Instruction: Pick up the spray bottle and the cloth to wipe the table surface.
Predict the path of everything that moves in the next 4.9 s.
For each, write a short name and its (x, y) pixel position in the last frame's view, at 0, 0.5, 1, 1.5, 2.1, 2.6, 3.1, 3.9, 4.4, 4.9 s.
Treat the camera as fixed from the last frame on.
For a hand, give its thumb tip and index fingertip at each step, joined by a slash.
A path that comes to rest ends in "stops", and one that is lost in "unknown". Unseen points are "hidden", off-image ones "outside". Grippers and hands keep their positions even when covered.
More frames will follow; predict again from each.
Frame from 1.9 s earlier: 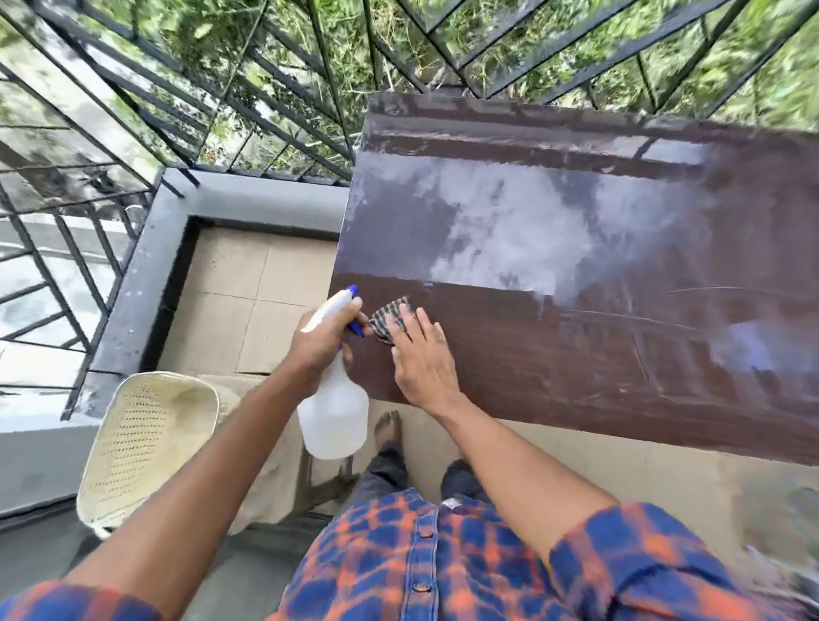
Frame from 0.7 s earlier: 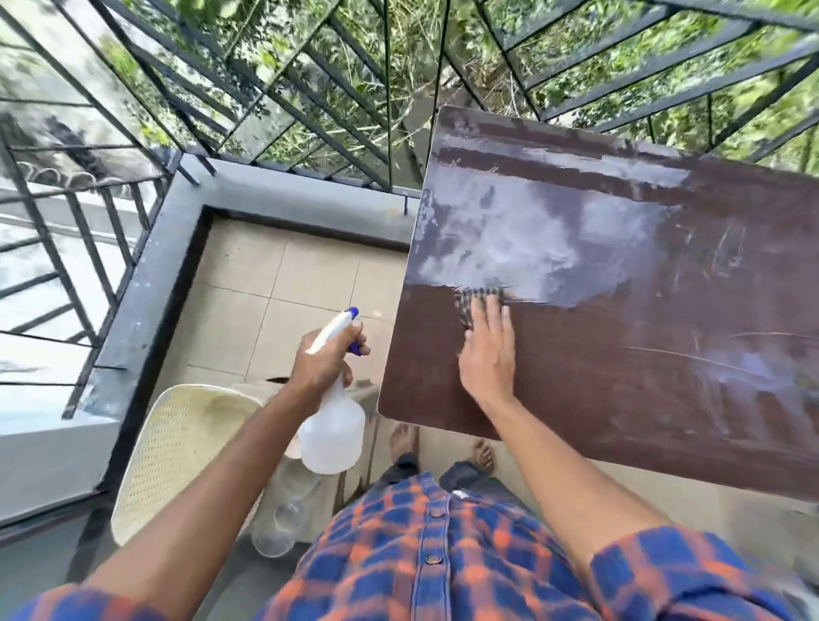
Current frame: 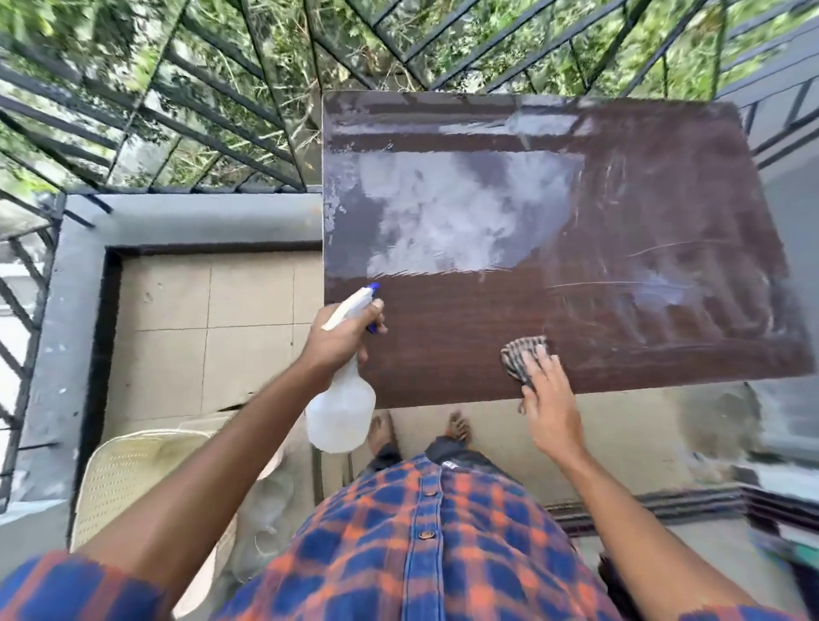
white spray bottle with blue nozzle: (340, 392) (400, 376) (466, 356) (505, 326) (523, 306) (496, 283) (459, 254) (473, 189) (486, 175) (525, 177)
dark checkered cloth: (522, 356) (508, 341) (542, 315) (593, 280) (554, 219) (571, 200) (550, 238) (539, 110) (542, 93) (646, 105)
left hand: (377, 302)/(380, 322) (448, 288)/(447, 312) (498, 269)/(498, 288) (530, 238)/(522, 242) (538, 217)/(537, 221) (516, 193)/(514, 217) (486, 173)/(486, 196) (487, 116)/(493, 133) (499, 100)/(503, 117) (543, 103)/(545, 123)
right hand: (531, 393)/(528, 355) (516, 376)/(512, 341) (545, 350)/(546, 319) (583, 310)/(592, 283) (550, 252)/(551, 221) (562, 232)/(568, 203) (554, 267)/(549, 244) (538, 136)/(536, 111) (538, 117)/(538, 92) (640, 128)/(648, 103)

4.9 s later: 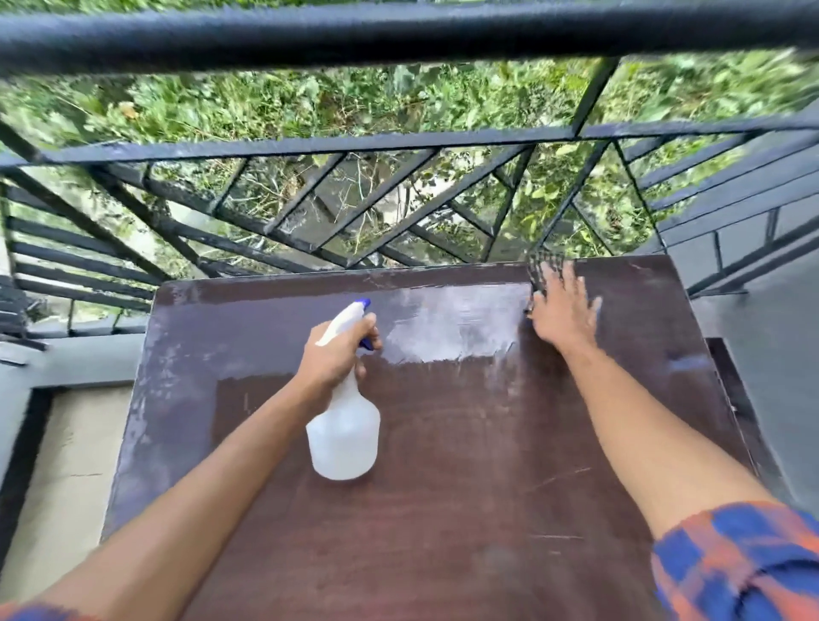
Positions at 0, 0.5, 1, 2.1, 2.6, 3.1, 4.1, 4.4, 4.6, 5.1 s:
white spray bottle with blue nozzle: (343, 416) (377, 428) (399, 460) outside outside outside outside outside outside outside
dark checkered cloth: (545, 269) (447, 324) (576, 335) (534, 508) (524, 494) (669, 543) outside outside outside (760, 583)
left hand: (369, 316)/(375, 338) (408, 324)/(414, 348) (437, 354)/(440, 377) (398, 553)/(403, 573) (388, 592)/(392, 614) (432, 620)/outside outside outside outside (627, 598)/outside
right hand: (540, 297)/(549, 266) (448, 366)/(446, 333) (547, 369)/(567, 342) (512, 563)/(529, 518) (514, 554)/(520, 499) (666, 606)/(663, 551) outside outside outside outside/(756, 591)

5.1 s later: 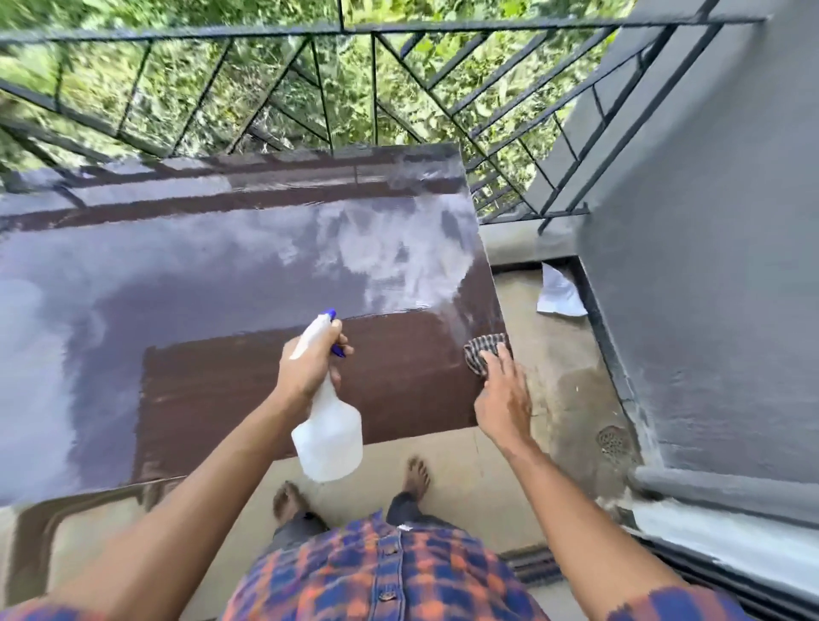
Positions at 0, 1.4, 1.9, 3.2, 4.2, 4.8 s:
white spray bottle with blue nozzle: (326, 420) (311, 349) (327, 337) (332, 364) (352, 338) (336, 317)
dark checkered cloth: (485, 352) (476, 289) (416, 294) (401, 345) (449, 261) (436, 235)
left hand: (337, 323)/(343, 345) (317, 260)/(325, 278) (327, 250)/(335, 270) (332, 279)/(339, 297) (355, 258)/(361, 277) (335, 236)/(341, 255)
right hand: (494, 394)/(484, 360) (488, 326)/(475, 291) (443, 328)/(422, 298) (404, 374)/(400, 340) (450, 277)/(453, 255) (436, 256)/(435, 235)

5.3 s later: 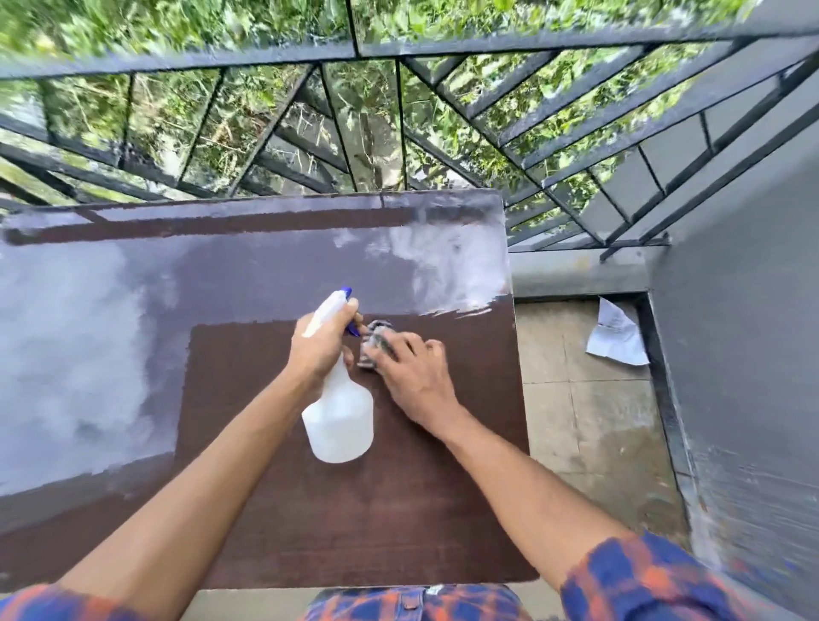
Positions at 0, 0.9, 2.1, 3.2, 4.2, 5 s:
white spray bottle with blue nozzle: (338, 401) (354, 318) (310, 290) (32, 318) (3, 337) (202, 327)
dark checkered cloth: (375, 344) (442, 208) (497, 183) (117, 192) hidden (434, 208)
left hand: (353, 303)/(360, 323) (366, 225)/(372, 246) (321, 197)/(327, 217) outside/(17, 244) outside (204, 230)/(217, 246)
right hand: (380, 363)/(372, 346) (444, 224)/(437, 203) (487, 204)/(488, 187) (110, 219)/(110, 195) (43, 280)/outside (424, 234)/(436, 207)

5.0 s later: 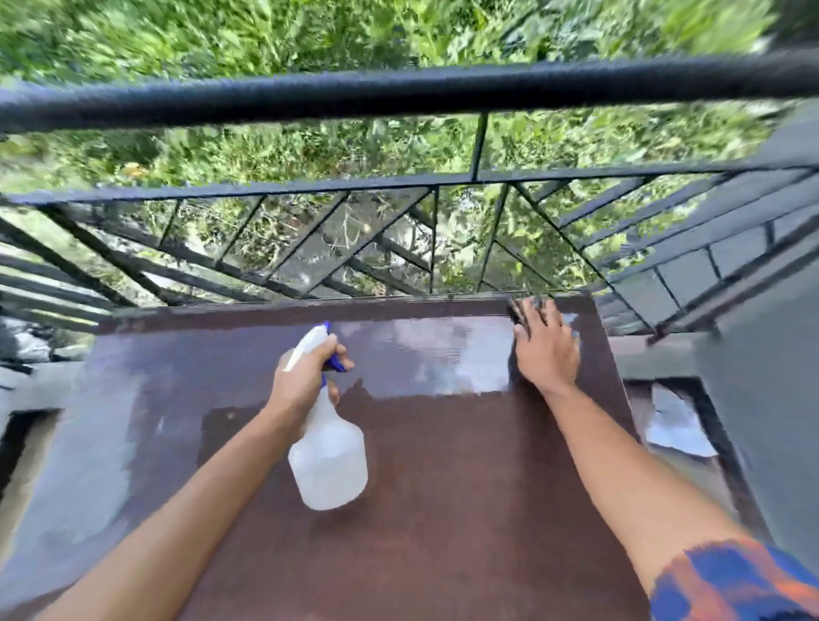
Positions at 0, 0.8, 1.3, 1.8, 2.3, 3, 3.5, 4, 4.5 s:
white spray bottle with blue nozzle: (326, 444) (366, 493) (116, 514) outside (187, 571) outside outside outside outside
dark checkered cloth: (530, 309) (570, 372) (257, 349) (61, 451) (367, 413) (621, 504) (365, 458) (39, 529) outside
left hand: (332, 340)/(344, 356) (369, 379)/(383, 396) (116, 401)/(135, 412) outside/(12, 490) (219, 443)/(230, 463) (385, 502)/(388, 520) (144, 549)/(163, 557) outside outside
right hand: (520, 334)/(530, 308) (553, 402)/(561, 371) (239, 394)/(250, 356) (80, 498)/(53, 481) (363, 454)/(366, 419) (576, 530)/(610, 502) (333, 507)/(359, 453) (29, 589)/(33, 534) outside

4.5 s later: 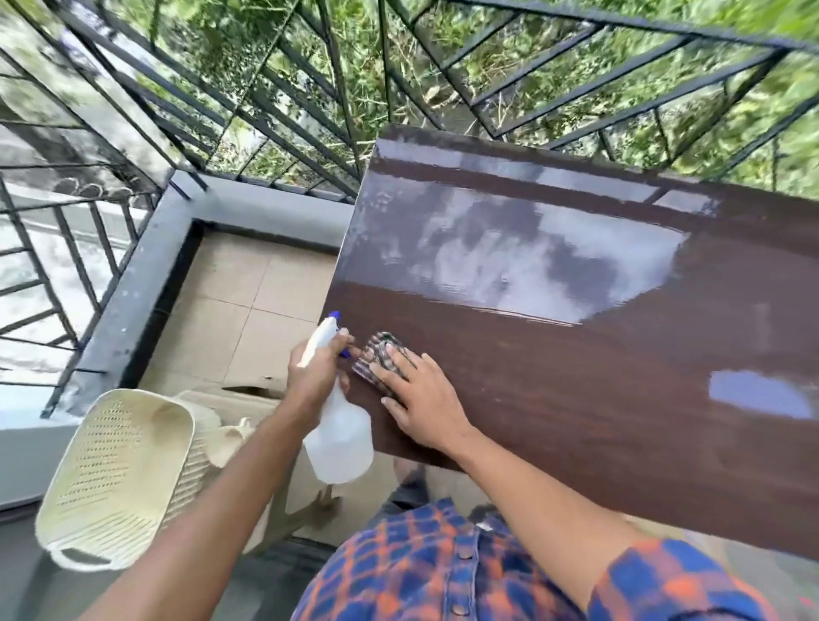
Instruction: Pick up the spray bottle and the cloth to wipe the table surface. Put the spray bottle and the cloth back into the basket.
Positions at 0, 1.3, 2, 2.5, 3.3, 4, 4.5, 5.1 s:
white spray bottle with blue nozzle: (337, 423) (610, 528) (324, 536) (200, 524) (44, 531) (124, 479) stops
dark checkered cloth: (380, 359) outside (417, 420) (252, 421) (121, 447) (166, 427) (172, 432) (172, 432)
left hand: (345, 334)/(350, 340) (668, 448)/(654, 444) (317, 435)/(326, 441) (163, 437)/(184, 439) (2, 488)/outside (138, 480)/(89, 474) (131, 534)/(107, 534) (223, 501)/(213, 495)
right hand: (388, 402)/(378, 367) (800, 544)/outside (390, 480)/(413, 424) (276, 454)/(256, 422) (137, 447)/(126, 451) (183, 445)/(175, 436) (175, 441)/(161, 432) (246, 464)/(218, 426)

